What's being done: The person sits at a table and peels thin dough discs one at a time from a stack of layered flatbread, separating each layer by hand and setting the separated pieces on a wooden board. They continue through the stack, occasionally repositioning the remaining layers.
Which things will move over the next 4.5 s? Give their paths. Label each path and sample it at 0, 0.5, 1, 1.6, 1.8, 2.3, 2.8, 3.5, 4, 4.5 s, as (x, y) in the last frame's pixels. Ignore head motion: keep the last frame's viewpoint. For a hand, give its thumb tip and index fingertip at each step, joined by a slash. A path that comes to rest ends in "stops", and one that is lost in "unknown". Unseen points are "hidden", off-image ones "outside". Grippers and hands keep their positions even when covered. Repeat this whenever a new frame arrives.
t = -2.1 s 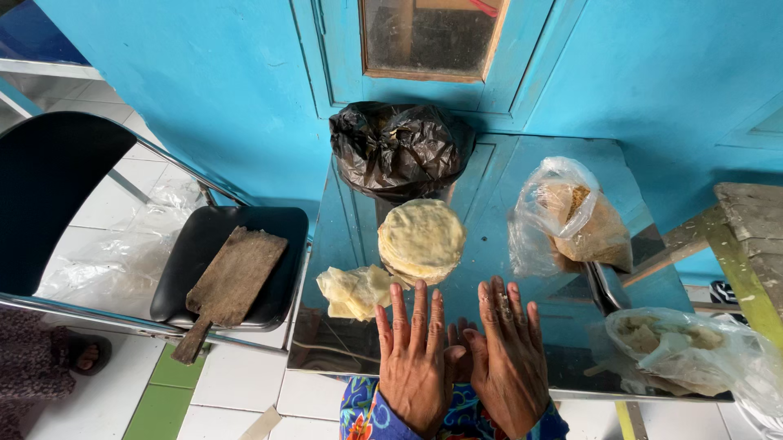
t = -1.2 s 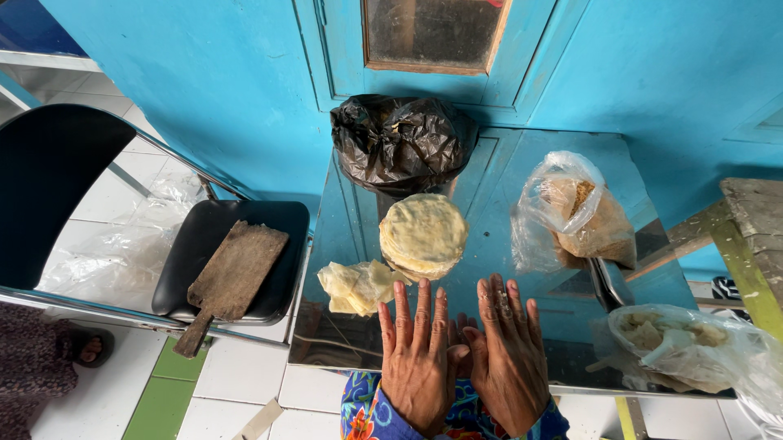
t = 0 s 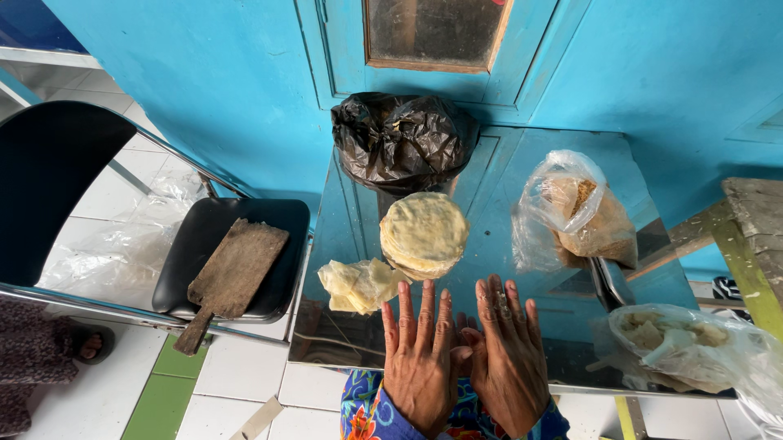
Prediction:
stack of round flatbread sheets: (423, 232) (423, 232) (423, 229) (471, 202) (453, 261) (461, 277) (524, 293) (566, 345) (729, 345) hidden
wooden paddle board: (236, 270) (236, 270) (236, 270) (236, 270) (236, 270) (236, 270) (226, 274) (197, 273) (483, 333) (465, 338)
left hand: (469, 343)/(443, 292) (419, 311)/(389, 264) (380, 295)/(384, 263) (411, 273)/(376, 234) (411, 263)/(428, 248) (429, 273)/(433, 258) (164, 310)/(173, 312) (234, 314)/(244, 313) (356, 412)/(331, 348) (401, 395)/(371, 345)
right hand: (474, 336)/(486, 284) (451, 307)/(446, 273) (424, 269)/(424, 230) (508, 192)/(496, 201) (508, 250)/(489, 245) (495, 267)/(490, 248) (555, 272)/(555, 247) (613, 340)/(611, 317) (771, 370)/outside unknown

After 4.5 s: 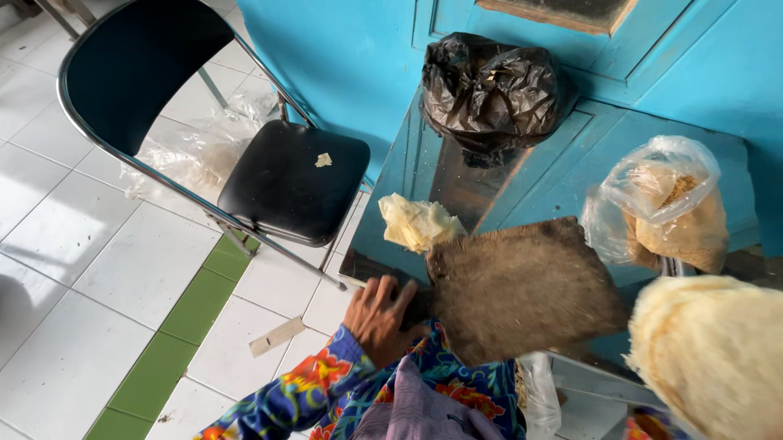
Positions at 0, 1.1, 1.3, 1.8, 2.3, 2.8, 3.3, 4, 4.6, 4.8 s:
stack of round flatbread sheets: hidden (622, 310) (592, 277) (515, 252) (519, 265) (528, 282) (534, 284) (518, 280) (513, 276) (505, 274)
wooden paddle board: (520, 291) (525, 266) stops
crumpled dough scraps: (417, 224) (441, 155) (430, 159) stops
left hand: (432, 335)/(413, 284) (448, 174)/(446, 124) (460, 179)/(456, 124) (464, 245)/(480, 246) (484, 271)/(487, 262) (509, 299)/(505, 278) (517, 305)/(509, 280) (523, 312)/(501, 277) (504, 299)/(491, 266) (509, 287)/(493, 253)

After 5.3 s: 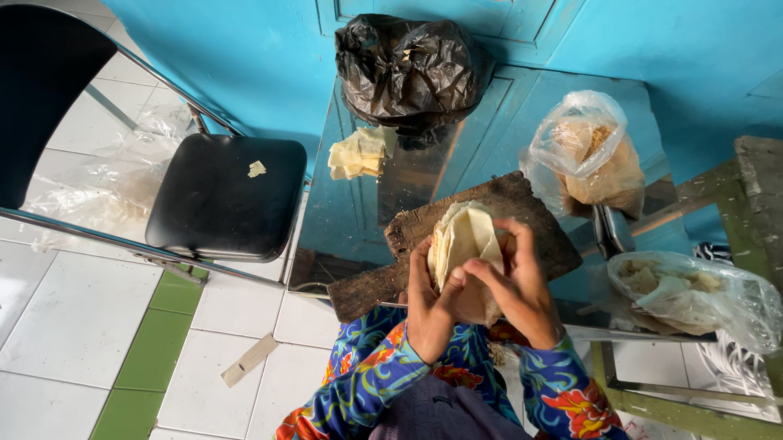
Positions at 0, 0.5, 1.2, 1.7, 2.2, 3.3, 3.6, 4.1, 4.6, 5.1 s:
stack of round flatbread sheets: (458, 254) (442, 258) (356, 236) (438, 242) (473, 259) (476, 241) (476, 227) (473, 229) stops
thin dough disc: (480, 247) (527, 249) (476, 228) (470, 201) stops
left hand: (462, 269)/(440, 237) (420, 261)/(409, 234) (308, 261)/(317, 234) (396, 246)/(397, 221) (432, 259)/(446, 237) (435, 254)/(468, 248) (440, 260)/(467, 251) (436, 266)/(437, 236) (435, 268)/(433, 235) (441, 271)/(427, 241)
right hand: (484, 257)/(491, 228) (533, 221)/(524, 216) (505, 233)/(499, 218) (523, 232)/(535, 194) (500, 241)/(499, 201) (468, 281)/(476, 257) (465, 272)/(477, 262) (465, 274)/(466, 264) (461, 280)/(464, 267) (485, 258)/(490, 247)

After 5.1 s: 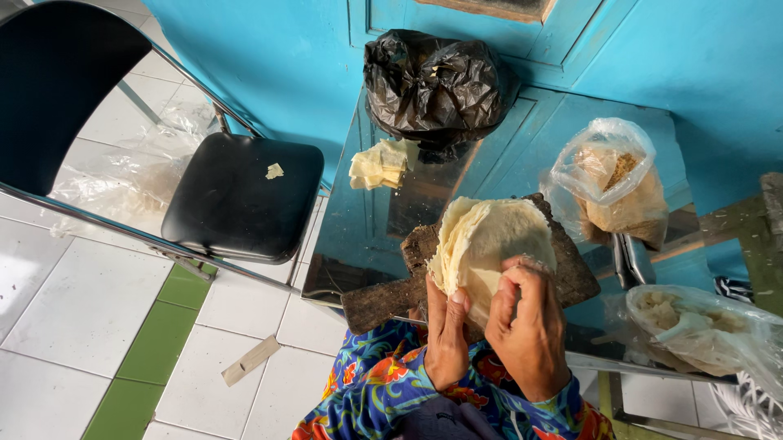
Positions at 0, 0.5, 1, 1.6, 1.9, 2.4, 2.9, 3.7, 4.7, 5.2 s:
stack of round flatbread sheets: (487, 254) (487, 260) (484, 272) (348, 228) (363, 231) (407, 231) (474, 245) (481, 248) (478, 247) (472, 249)
thin dough disc: (504, 251) (514, 266) (529, 261) (561, 229) (493, 242) (511, 251) stops
left hand: (456, 290)/(443, 257) (475, 286)/(450, 254) (454, 281)/(431, 257) (318, 273)/(301, 253) (345, 271)/(326, 246) (368, 250)/(369, 229) (411, 262)/(426, 236) (438, 275)/(437, 242) (457, 281)/(431, 246) (453, 273)/(432, 243)
right hand: (504, 281)/(509, 270) (520, 263)/(523, 246) (534, 243)/(537, 237) (540, 204)/(536, 201) (501, 234)/(512, 221) (515, 250)/(534, 222) (476, 295)/(477, 282) (491, 274)/(494, 266) (486, 280)/(489, 267) (472, 265)/(482, 246)

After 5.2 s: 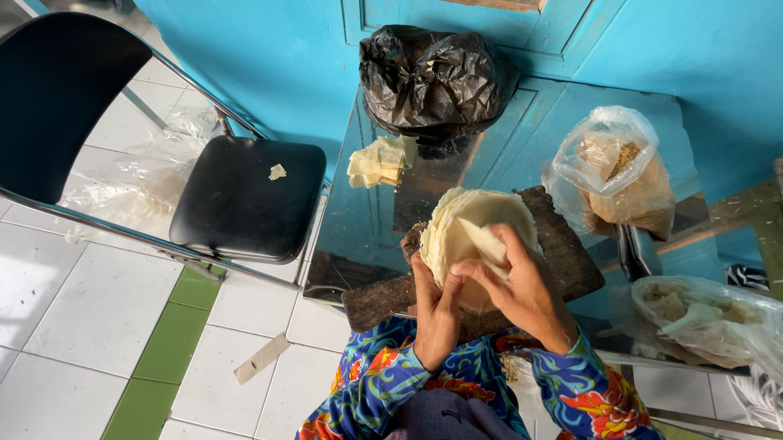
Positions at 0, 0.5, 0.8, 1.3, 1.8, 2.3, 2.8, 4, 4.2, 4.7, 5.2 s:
stack of round flatbread sheets: (472, 244) (416, 251) (338, 225) (374, 228) (463, 238) (481, 242) (481, 243) (466, 252) (471, 249) (426, 251) (353, 223)
thin dough disc: (492, 243) (591, 204) (536, 224) (487, 255) hidden hidden hidden hidden hidden (509, 265) hidden
thin dough disc: hidden hidden hidden hidden hidden hidden (496, 246) (502, 252) (499, 243) (568, 215) (481, 254)
left hand: (454, 269)/(432, 239) (372, 265)/(372, 249) (312, 259)/(308, 240) (336, 252)/(331, 230) (399, 256)/(408, 234) (435, 270)/(436, 234) (443, 281)/(437, 243) (447, 273)/(438, 249) (451, 273)/(441, 249) (371, 266)/(378, 248) (305, 262)/(310, 236)
right hand: (472, 260)/(482, 241) (618, 185)/(609, 179) (556, 198)/(544, 192) (511, 238)/(519, 228) (461, 288)/(464, 254) (455, 299)/(468, 274) (472, 273)/(472, 268) (509, 232)/(507, 231) (492, 235)/(502, 225) (590, 188)/(588, 182) (500, 223)/(502, 224)

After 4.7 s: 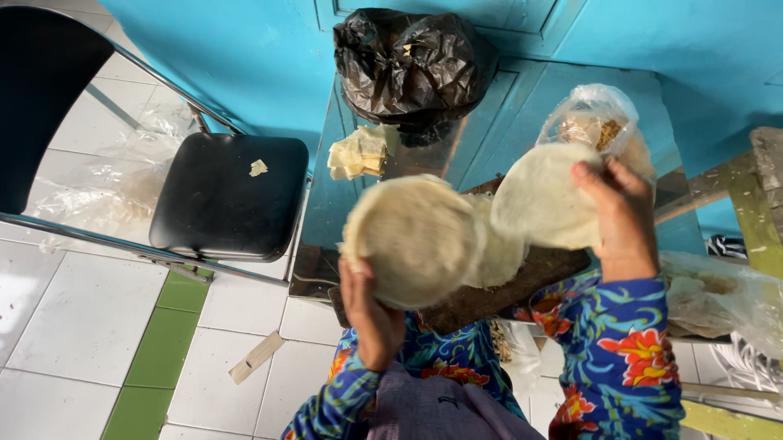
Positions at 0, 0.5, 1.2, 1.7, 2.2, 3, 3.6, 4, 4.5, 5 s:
stack of round flatbread sheets: (412, 242) (336, 217) (374, 218) (455, 227) (461, 225) (456, 245) (329, 227) (345, 227) (387, 223) (459, 226)
thin dough disc: (553, 197) (468, 241) (477, 240) hidden hidden hidden hidden hidden hidden hidden
thin dough disc: hidden hidden hidden hidden (471, 224) (517, 219) (488, 226) (476, 239) (482, 237) hidden
left hand: (358, 260)/(363, 241) (288, 260)/(292, 233) (328, 249)/(332, 228) (394, 250)/(408, 225) (412, 256)/(415, 226) (432, 259)/(411, 233) (320, 268)/(297, 246) (330, 258)/(315, 238) (353, 244)/(347, 228) (395, 251)/(413, 223)
right hand: (574, 169)/(571, 163) (486, 208)/(488, 210) (501, 213)/(504, 202) (451, 276)/(449, 260) (475, 259)/(471, 257) (553, 186)/(543, 184) (525, 176)/(521, 187) (504, 214)/(510, 205) (498, 231)/(517, 193) (451, 290)/(453, 271)

